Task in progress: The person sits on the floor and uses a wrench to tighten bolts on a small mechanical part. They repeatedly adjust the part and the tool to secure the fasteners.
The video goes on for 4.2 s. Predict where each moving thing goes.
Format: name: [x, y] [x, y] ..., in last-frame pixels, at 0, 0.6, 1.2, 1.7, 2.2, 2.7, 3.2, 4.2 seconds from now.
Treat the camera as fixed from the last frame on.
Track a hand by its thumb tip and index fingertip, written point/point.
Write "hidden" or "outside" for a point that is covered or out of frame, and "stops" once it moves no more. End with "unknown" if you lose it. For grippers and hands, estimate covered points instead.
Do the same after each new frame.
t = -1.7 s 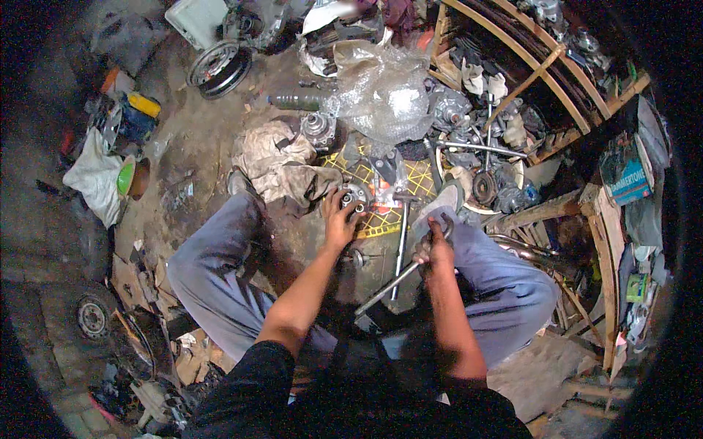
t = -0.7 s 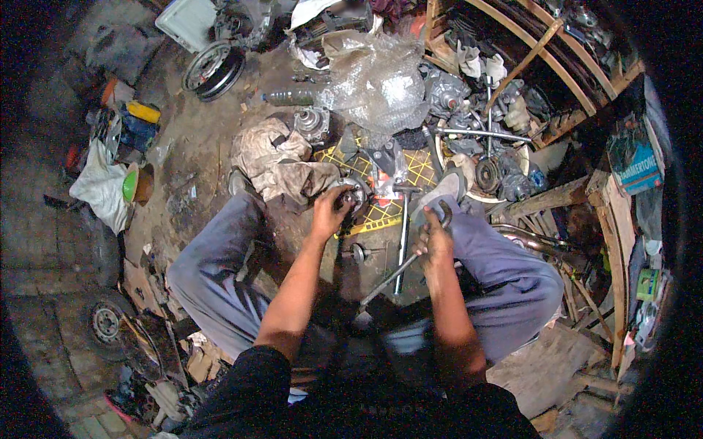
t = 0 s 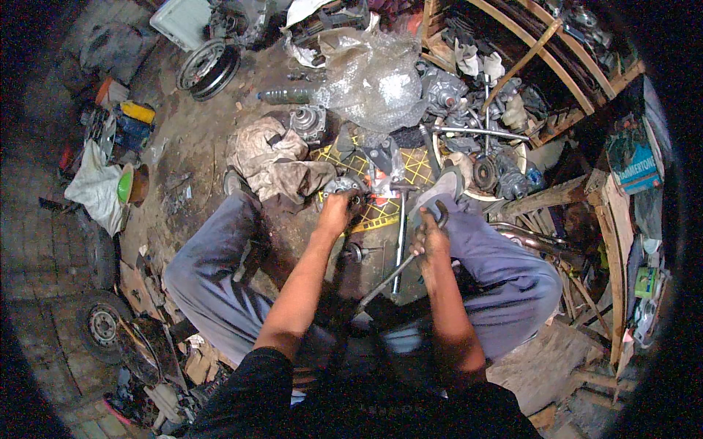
long L-shaped socket wrench: [402, 267] [411, 226] [404, 183] [395, 155] [409, 166] [404, 170] [396, 247] [392, 203]
left hand: [356, 207]/[357, 195] [359, 209]/[355, 197] [366, 207]/[361, 199] [369, 209]/[363, 199] [369, 216]/[355, 197] [362, 215]/[344, 181] stops
right hand: [421, 210]/[421, 221] [431, 181]/[417, 188] [366, 195]/[373, 194] [373, 205]/[376, 193] [377, 206]/[378, 195] [372, 207]/[371, 193] [364, 205]/[372, 206] [358, 191]/[373, 188]

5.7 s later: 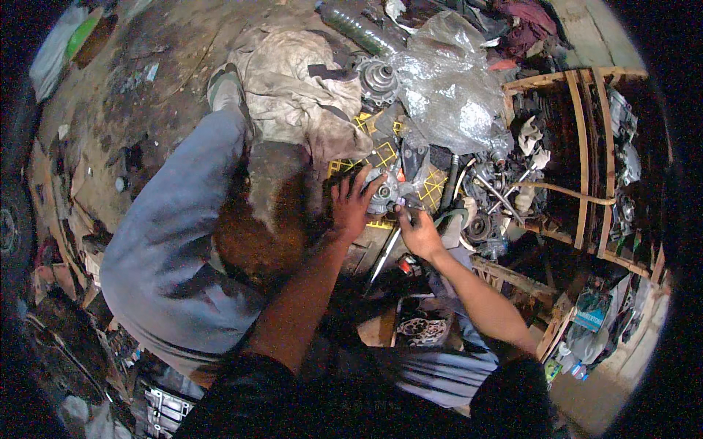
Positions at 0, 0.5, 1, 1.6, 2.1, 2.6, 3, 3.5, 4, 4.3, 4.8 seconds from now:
long L-shaped socket wrench: [424, 244] [373, 252] [398, 312] [392, 302] [395, 298] [396, 296] [454, 285] [484, 195] [435, 179] [441, 138] [399, 96]
left hand: [373, 216]/[386, 176] [366, 202]/[386, 173] [393, 211]/[395, 195] [373, 158]/[370, 142] [379, 167]/[383, 153] [383, 170]/[382, 155] [387, 169]/[380, 159] [383, 173]/[376, 165] [380, 180]/[376, 166] stops
right hand: [399, 211]/[401, 206] [409, 202]/[386, 216] [456, 264]/[436, 276] [446, 250]/[425, 264] [442, 249]/[423, 263] [441, 247]/[421, 262] [490, 244]/[463, 255] [466, 174]/[455, 162] [407, 180]/[397, 166] [414, 179]/[404, 167] [398, 170]/[392, 168]

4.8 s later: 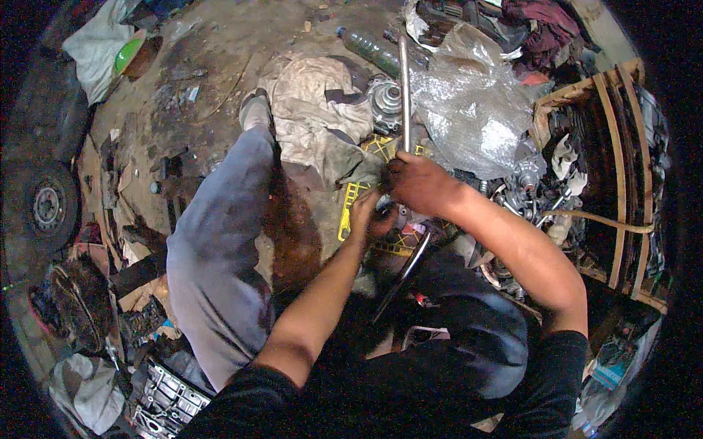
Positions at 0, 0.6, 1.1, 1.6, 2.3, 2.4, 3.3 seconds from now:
long L-shaped socket wrench: [405, 119] [446, 186] [430, 224] [442, 217] [454, 168] [441, 160] [420, 220]
right hand: [404, 195]/[400, 192] [415, 211]/[418, 200] [394, 212]/[403, 203] [410, 192]/[411, 188] [413, 202]/[404, 191] [407, 200]/[403, 193] [393, 216]/[391, 202]

